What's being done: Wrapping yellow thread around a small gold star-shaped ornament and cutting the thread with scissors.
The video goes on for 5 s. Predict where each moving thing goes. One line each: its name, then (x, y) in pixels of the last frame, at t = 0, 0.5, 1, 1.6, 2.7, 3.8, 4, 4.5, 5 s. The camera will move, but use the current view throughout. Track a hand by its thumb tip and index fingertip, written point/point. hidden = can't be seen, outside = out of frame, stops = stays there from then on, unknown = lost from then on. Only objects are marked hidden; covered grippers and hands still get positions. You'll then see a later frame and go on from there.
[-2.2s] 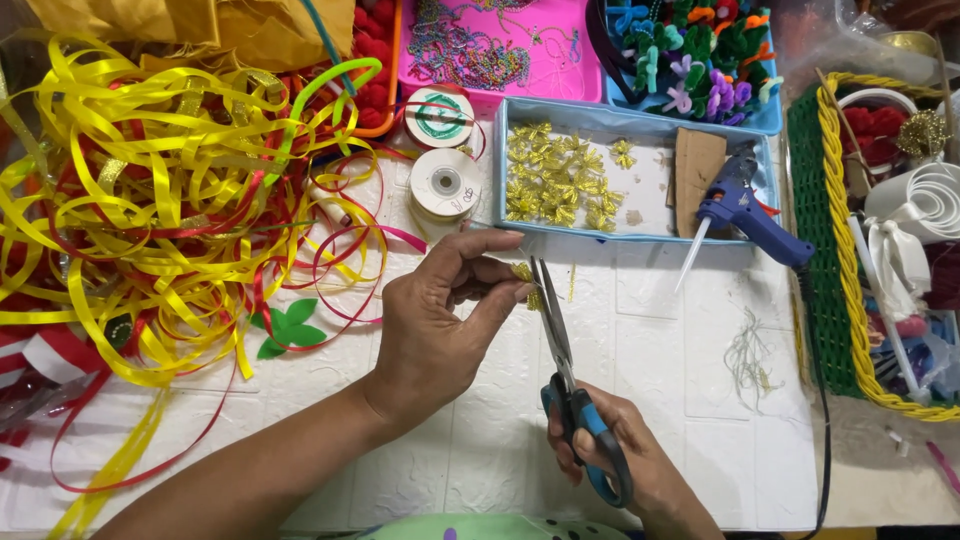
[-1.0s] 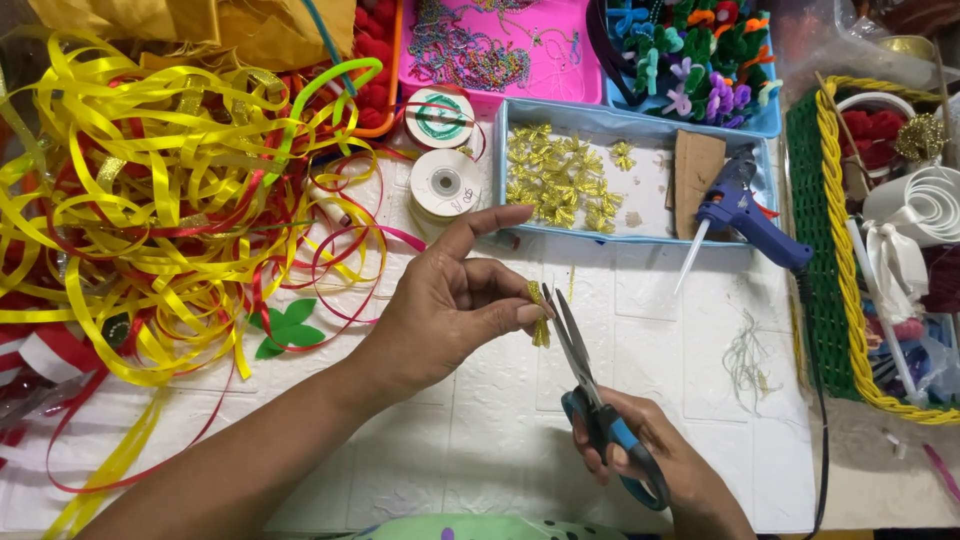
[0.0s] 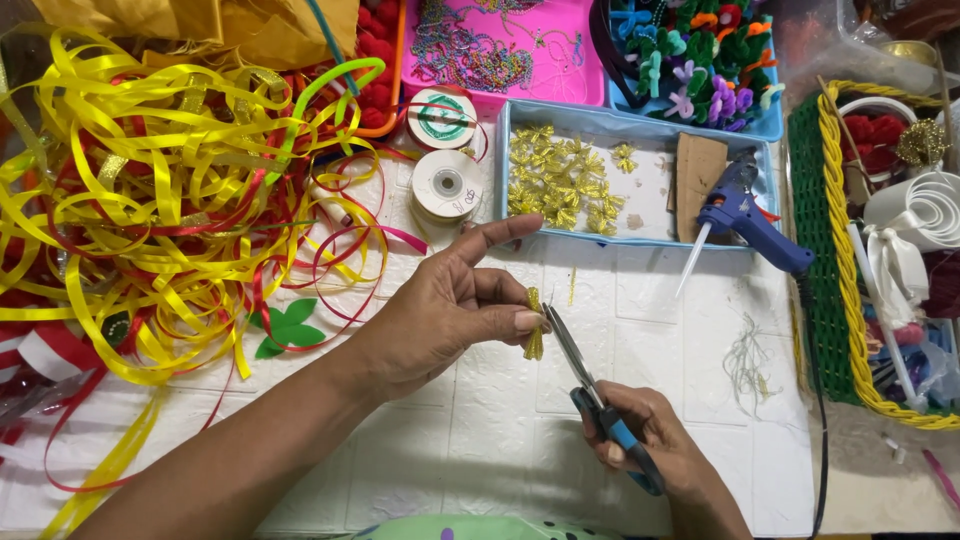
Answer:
scissors with blue and black handles: (594, 395) (596, 393) (633, 379) (666, 334) (675, 320) stops
small gold ribbon ornament: (534, 321) (531, 322) (531, 309) (527, 302) (545, 145) (572, 182) stops
left hand: (533, 322)/(542, 225) (534, 323)/(542, 227) (532, 307)/(539, 236) (534, 301)/(540, 262) (546, 153)/(537, 127) (548, 182)/(551, 186) (545, 175)/(549, 178) (574, 187)/(576, 187) (570, 176)/(567, 189)
right hand: (594, 446)/(591, 441) (598, 442)/(599, 440) (622, 425)/(616, 422) (672, 373)/(708, 360) (554, 177)/(569, 194) (602, 172)/(594, 188) (613, 165)/(599, 178) (604, 171)/(597, 184) (588, 165)/(583, 169)

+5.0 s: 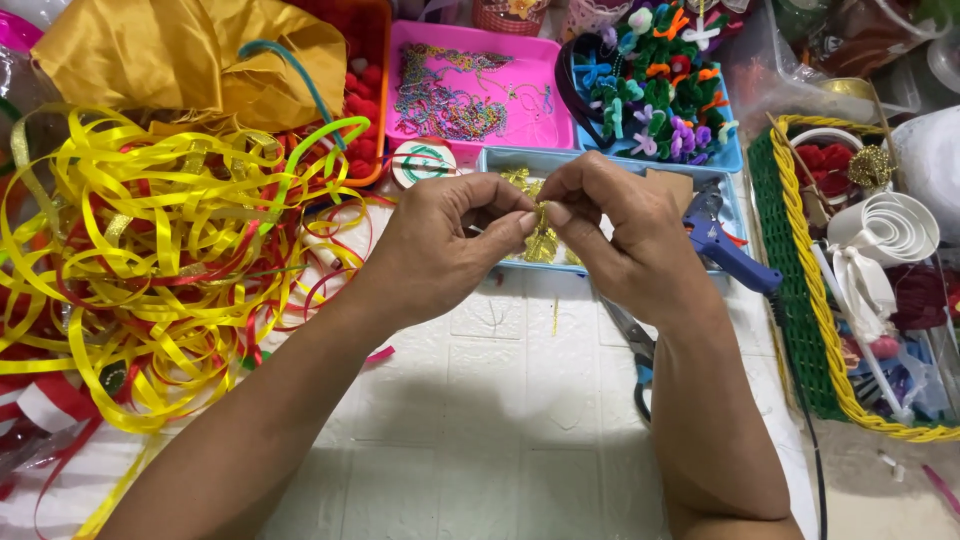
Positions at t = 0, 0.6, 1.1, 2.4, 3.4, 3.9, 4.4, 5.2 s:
small gold ribbon ornament: (542, 222) (552, 210) (544, 214) (544, 220) (544, 207) (540, 198) stops
left hand: (536, 217)/(534, 228) (543, 206)/(544, 216) (549, 230)/(538, 222) (537, 212)/(535, 219) (534, 203)/(528, 212) (525, 193)/(517, 205) (545, 205)/(547, 181) (543, 208)/(541, 192)
right hand: (550, 206)/(547, 210) (562, 196)/(570, 208) (575, 201)/(563, 202) (561, 200)/(562, 215) (560, 199)/(567, 215) (569, 198)/(568, 207) (567, 199)/(568, 202) (555, 199)/(562, 201)

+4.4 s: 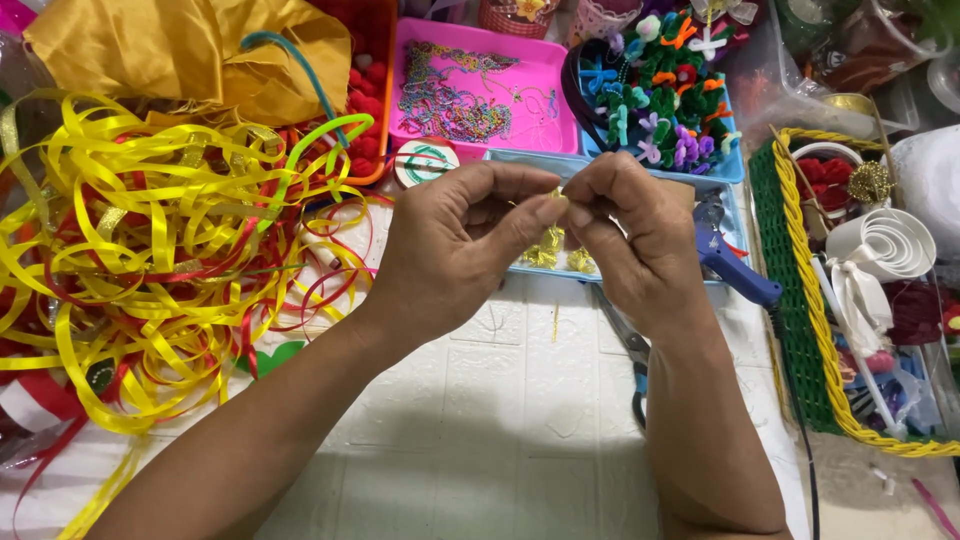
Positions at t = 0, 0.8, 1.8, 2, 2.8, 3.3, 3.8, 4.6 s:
left hand: (556, 212)/(557, 187) (552, 215)/(550, 198) (541, 196)/(549, 199) (550, 212)/(549, 207) (543, 202)/(544, 206) (539, 197)/(542, 196) (551, 208)/(550, 206) (544, 206)/(544, 174)
right hand: (576, 206)/(578, 210) (565, 206)/(571, 208) (571, 203)/(580, 210) (563, 205)/(572, 212) (566, 198)/(575, 212) (553, 202)/(559, 216) (569, 190)/(573, 208) (565, 196)/(566, 204)

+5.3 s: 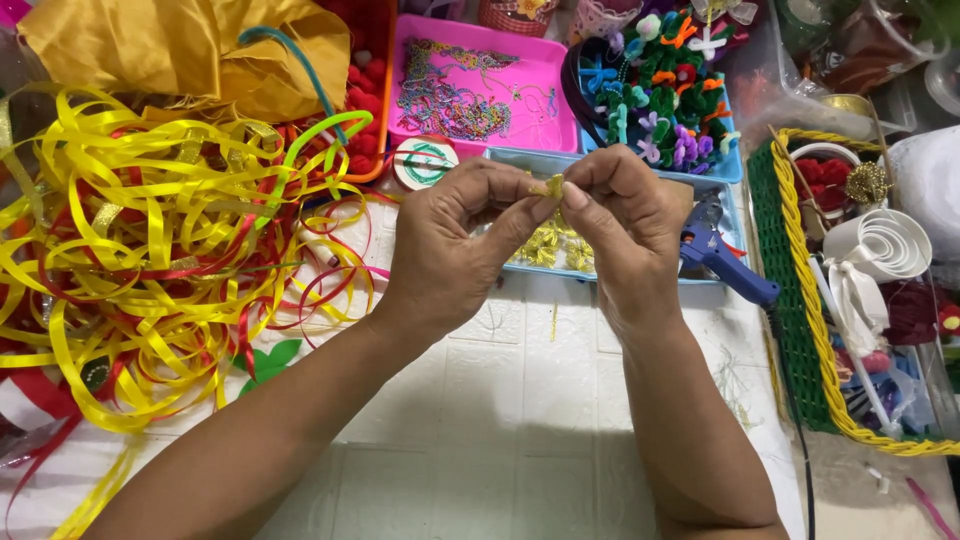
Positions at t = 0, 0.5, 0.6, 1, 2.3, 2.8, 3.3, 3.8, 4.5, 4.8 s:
small gold ribbon ornament: (550, 191) (540, 190) (534, 186) (533, 189) (538, 239) (540, 232) (535, 253) (534, 277) (541, 285) (554, 278)
left hand: (549, 206)/(547, 196) (543, 200)/(536, 191) (537, 193)/(536, 182) (537, 196)/(533, 188) (525, 247)/(517, 239) (525, 235)/(525, 234) (528, 252)/(518, 252) (522, 271)/(505, 277) (525, 275)/(516, 289) (531, 277)/(538, 273)
right hand: (569, 187)/(570, 195) (563, 191)/(554, 198) (573, 187)/(552, 192) (545, 206)/(550, 209) (555, 220)/(550, 224) (557, 220)/(557, 227) (544, 239)/(556, 251) (540, 272)/(549, 287) (561, 264)/(563, 284) (570, 257)/(568, 274)

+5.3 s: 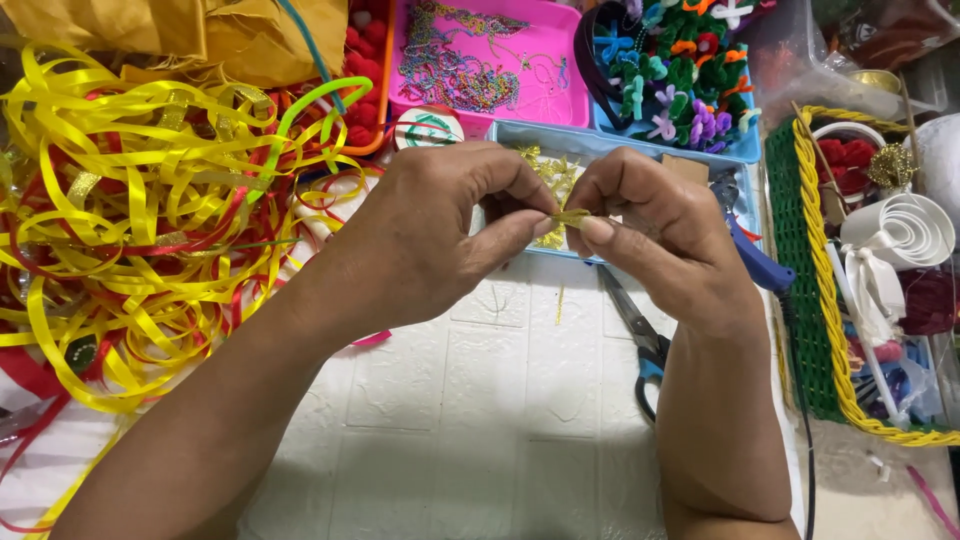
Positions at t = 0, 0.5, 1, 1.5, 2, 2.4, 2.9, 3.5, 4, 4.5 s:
small gold ribbon ornament: (569, 218) (568, 210) (566, 207) (570, 203) (575, 191) (580, 192) (585, 194) (574, 185) stops
left hand: (548, 222)/(545, 218) (558, 202)/(545, 221) (552, 203)/(549, 209) (553, 199)/(551, 208) (559, 185)/(561, 195) (570, 205)/(556, 201) (575, 197)/(570, 195) (560, 176)/(559, 175) (562, 181)/(562, 182) (561, 172)/(569, 182)
right hand: (588, 217)/(576, 219) (577, 203)/(587, 224) (576, 202)/(583, 215) (576, 202)/(580, 202) (591, 193)/(599, 196) (590, 192)/(592, 198) (587, 195)/(596, 202) (589, 190)/(599, 197) stops

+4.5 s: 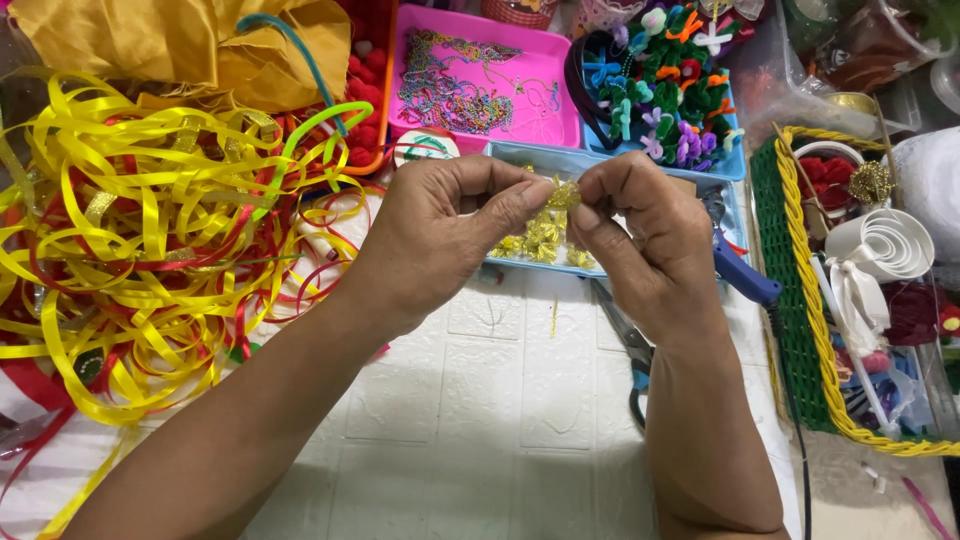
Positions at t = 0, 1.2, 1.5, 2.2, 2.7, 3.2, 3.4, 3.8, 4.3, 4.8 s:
left hand: (547, 190)/(556, 199) (544, 215)/(551, 205) (555, 216)/(558, 203) (557, 214)/(555, 200) (557, 207)/(557, 189) (549, 205)/(556, 195) (552, 210)/(561, 188) (551, 209)/(555, 199) (541, 205)/(551, 200) (537, 189)/(542, 190)
right hand: (576, 204)/(589, 214) (568, 212)/(580, 222) (577, 214)/(591, 218) (585, 207)/(587, 209) (574, 205)/(576, 209) (580, 209)/(582, 218) (578, 204)/(584, 217) (568, 204)/(579, 220) (574, 214)/(575, 227) (569, 206)/(553, 196)

